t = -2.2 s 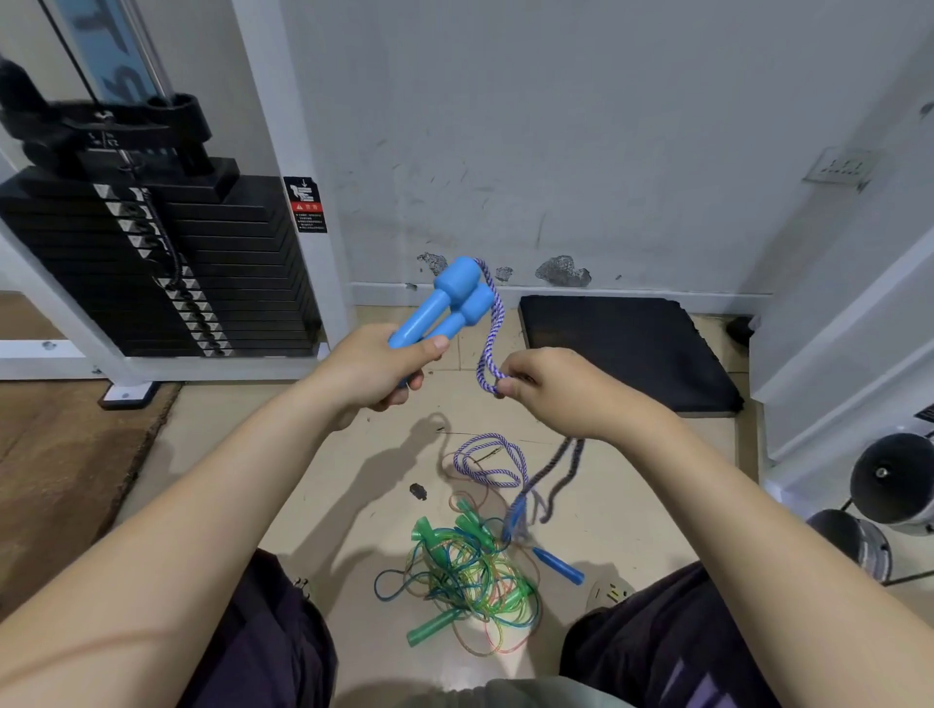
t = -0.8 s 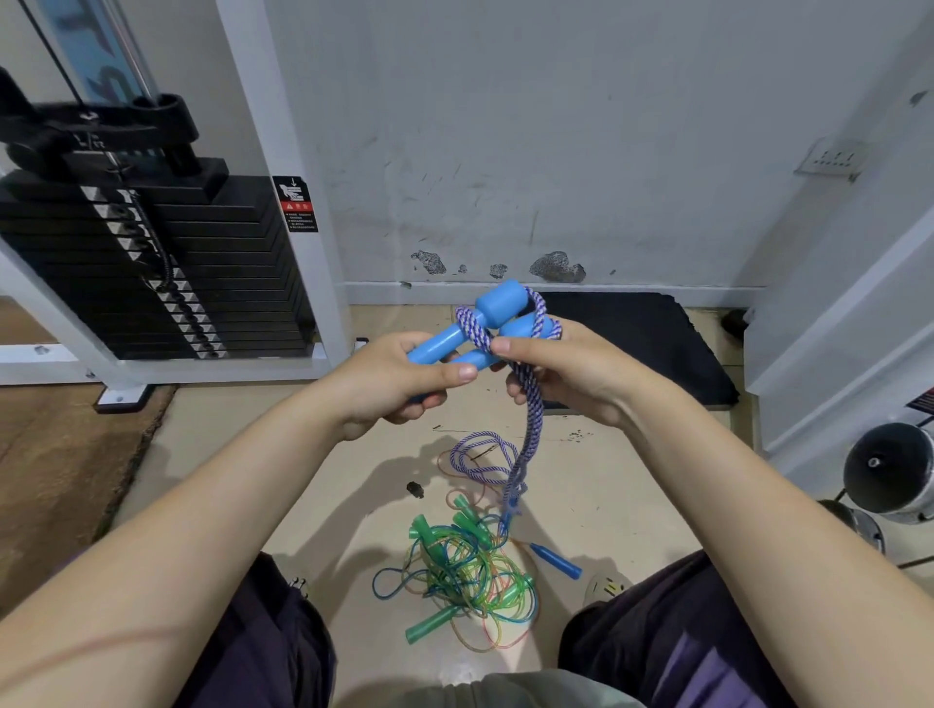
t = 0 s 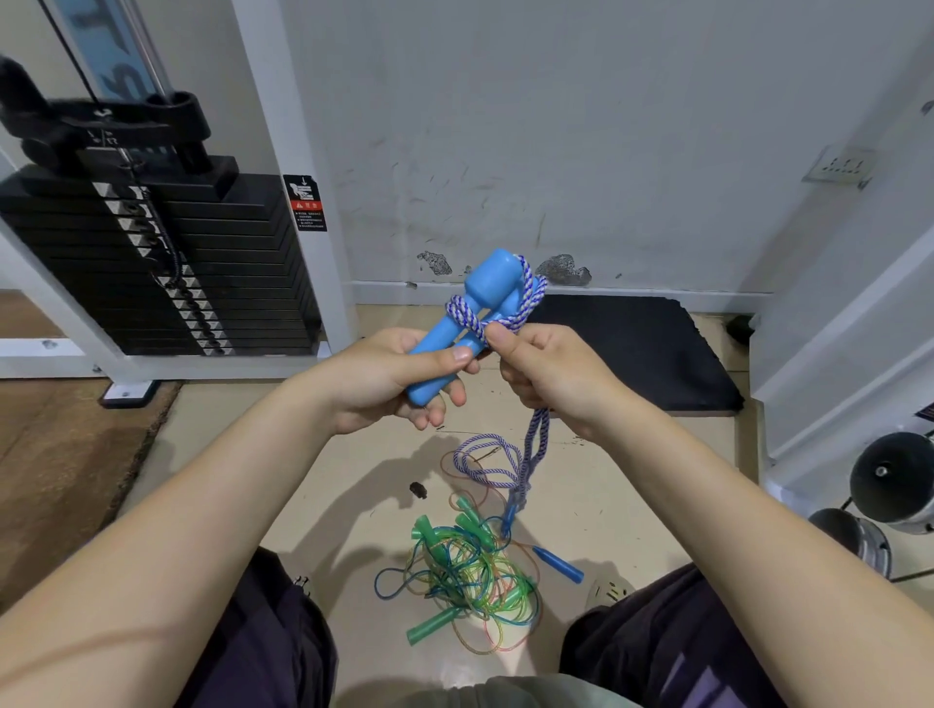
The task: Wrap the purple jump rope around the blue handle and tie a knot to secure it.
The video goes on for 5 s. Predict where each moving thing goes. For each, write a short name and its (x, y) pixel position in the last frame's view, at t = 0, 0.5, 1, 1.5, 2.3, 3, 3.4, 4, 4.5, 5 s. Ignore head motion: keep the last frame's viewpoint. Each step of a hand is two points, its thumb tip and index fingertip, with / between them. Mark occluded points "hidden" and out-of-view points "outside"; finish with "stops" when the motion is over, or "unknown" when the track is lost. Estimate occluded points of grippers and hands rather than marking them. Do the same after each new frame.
purple jump rope with blue handles: (470, 317) (468, 323) (473, 321) (434, 285) (451, 317) (506, 414) (496, 384) (501, 382) (502, 364) (459, 291)
left hand: (472, 355)/(476, 371) (475, 370)/(465, 369) (476, 358)/(465, 367) (428, 313)/(431, 326) (444, 347)/(433, 356) (482, 441)/(460, 445) (474, 414)/(452, 419) (484, 418)/(454, 422) (494, 401)/(468, 405) (462, 322)/(447, 339)
right hand: (485, 325)/(484, 365) (479, 332)/(502, 373) (486, 327)/(501, 375) (494, 350)/(505, 382) (476, 351)/(482, 367) (482, 360)/(504, 369) (484, 334)/(496, 358) (480, 342)/(500, 362) (527, 278)/(498, 341) (500, 339)/(494, 362)

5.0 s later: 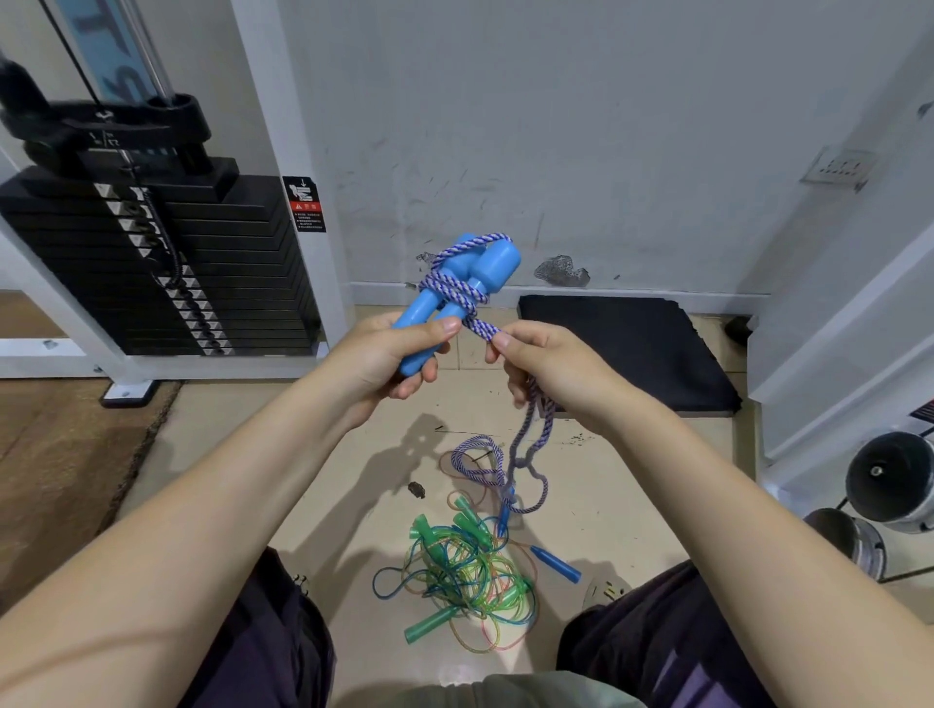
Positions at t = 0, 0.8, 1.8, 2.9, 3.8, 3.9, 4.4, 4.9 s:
purple jump rope with blue handles: (454, 290) (446, 301) (496, 404) (487, 383) (485, 330) (470, 303) (431, 276) (432, 295)
left hand: (457, 321)/(443, 338) (453, 315)/(421, 347) (486, 432)/(438, 418) (470, 416)/(424, 408) (476, 375)/(439, 366) (471, 345)/(433, 346) (441, 306)/(412, 322) (446, 326)/(409, 344)
right hand: (495, 338)/(489, 361) (495, 327)/(502, 366) (479, 347)/(482, 377) (495, 330)/(518, 355) (498, 320)/(479, 323) (482, 349)/(479, 346) (478, 346)/(495, 382) (472, 358)/(498, 377)

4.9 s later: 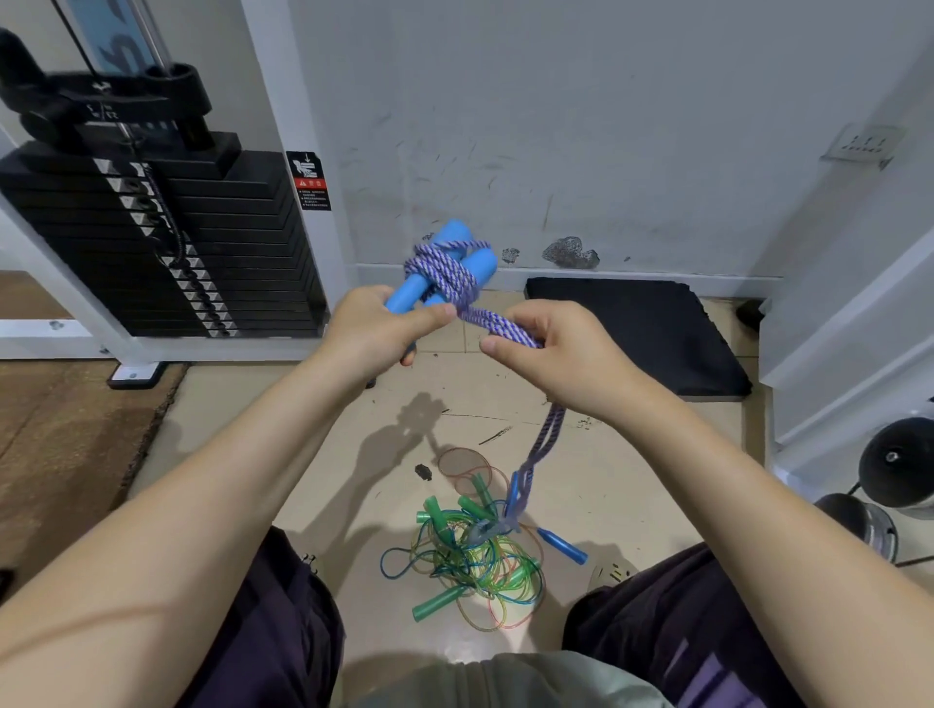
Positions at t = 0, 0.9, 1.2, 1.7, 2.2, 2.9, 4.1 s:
purple jump rope with blue handles: (442, 273) (512, 402) (515, 394) (484, 290) (448, 253) (495, 348) (528, 382)
left hand: (456, 305)/(418, 324) (509, 422)/(448, 402) (511, 413)/(448, 402) (490, 337)/(448, 331) (454, 284)/(422, 302) (495, 325)/(454, 377) (546, 408)/(484, 411)
right hand: (484, 338)/(510, 358) (485, 348)/(511, 328) (491, 333)/(512, 344) (494, 347)/(488, 308) (493, 318)/(503, 356) (511, 320)/(532, 338) (502, 300)/(544, 329)

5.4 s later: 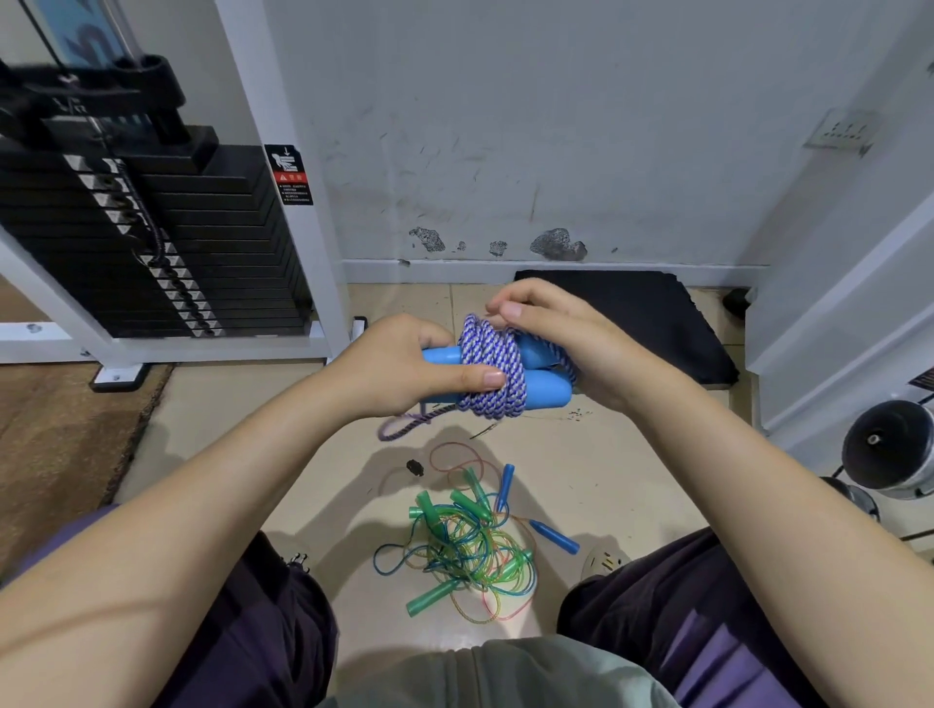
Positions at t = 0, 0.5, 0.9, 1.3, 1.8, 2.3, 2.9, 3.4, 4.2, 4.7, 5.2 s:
purple jump rope with blue handles: (492, 369) (477, 392) (481, 369) (446, 299) (405, 274) (375, 273) (458, 330) (498, 378) (473, 425) (474, 437) (458, 414)
left hand: (502, 377)/(434, 385) (490, 406)/(418, 396) (494, 375)/(436, 385) (468, 319)/(434, 338) (424, 279)/(364, 311) (397, 272)/(336, 306) (471, 341)/(411, 358) (509, 402)/(444, 395) (501, 444)/(495, 439) (506, 459)/(485, 441) (489, 436)/(476, 401)
right hand: (498, 314)/(491, 316) (464, 380)/(447, 339) (507, 292)/(460, 330) (484, 351)/(471, 362) (485, 337)/(502, 363) (481, 359)/(491, 376) (503, 316)/(518, 336) (495, 316)/(515, 344) (449, 357)/(491, 379) (457, 359)/(504, 383) (469, 356)/(482, 366)

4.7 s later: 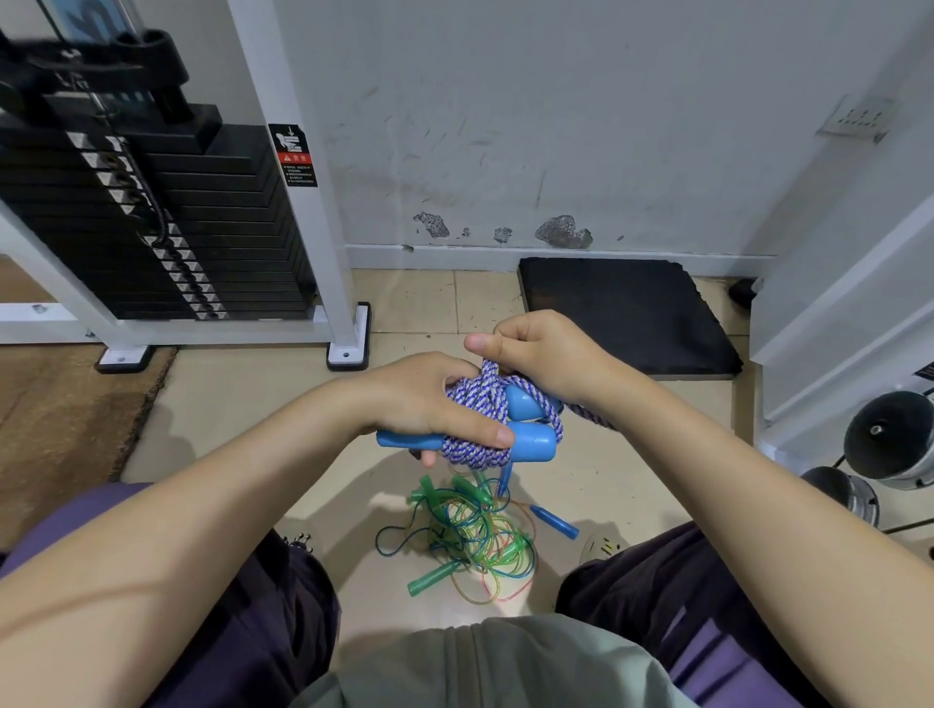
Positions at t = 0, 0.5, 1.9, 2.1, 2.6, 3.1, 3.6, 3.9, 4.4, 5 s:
purple jump rope with blue handles: (477, 419) (462, 396) (442, 355) (439, 345) (440, 348) (462, 365) (460, 357) (451, 343) (456, 352) (455, 359)
left hand: (509, 440)/(488, 423) (493, 418)/(480, 383) (472, 362)/(457, 328) (471, 348)/(454, 316) (473, 349)/(455, 320) (498, 363)/(487, 337) (485, 342)/(485, 338) (472, 322)/(476, 324) (476, 333)/(477, 331) (482, 340)/(483, 340)
right hand: (462, 341)/(508, 365) (473, 338)/(486, 348) (543, 290)/(534, 286) (525, 297)/(530, 288) (532, 272)/(522, 295) (537, 259)/(544, 290) (504, 284)/(521, 302) (507, 305)/(502, 294) (511, 299)/(504, 302) (523, 292)/(541, 286)

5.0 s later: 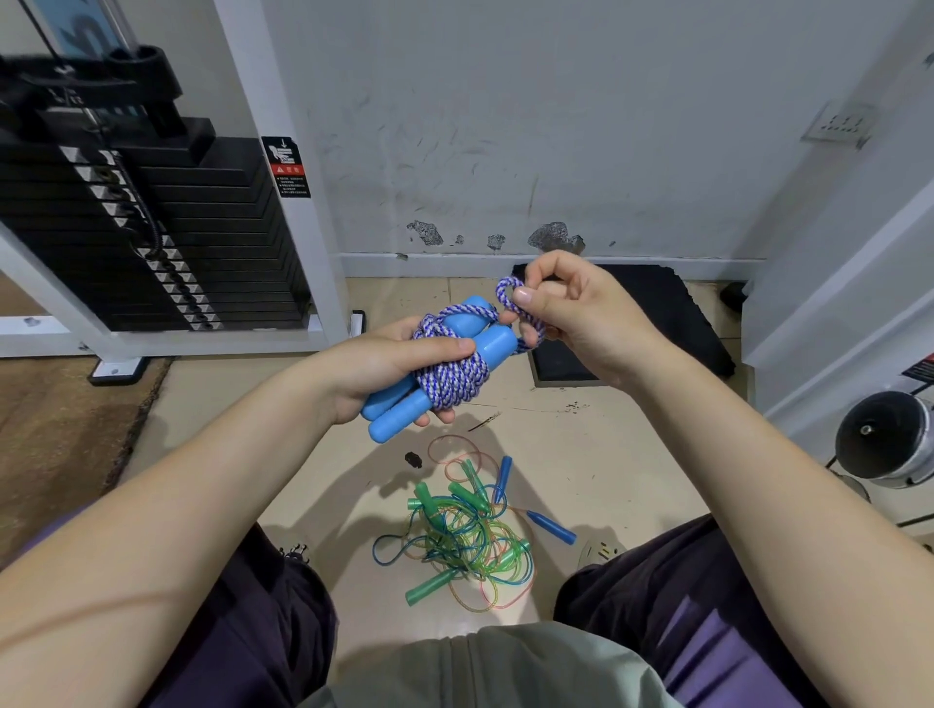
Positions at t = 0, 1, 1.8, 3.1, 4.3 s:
purple jump rope with blue handles: (448, 366) (445, 368) (452, 376) (440, 375) (449, 410)
left hand: (474, 348)/(476, 347) (470, 360)/(478, 345) (482, 364)/(473, 365) (473, 373)/(461, 371) (466, 413)/(472, 376)
right hand: (514, 300)/(532, 293) (517, 328)/(520, 319) (488, 340)/(488, 332) (502, 305)/(498, 302) (498, 301)/(501, 328)

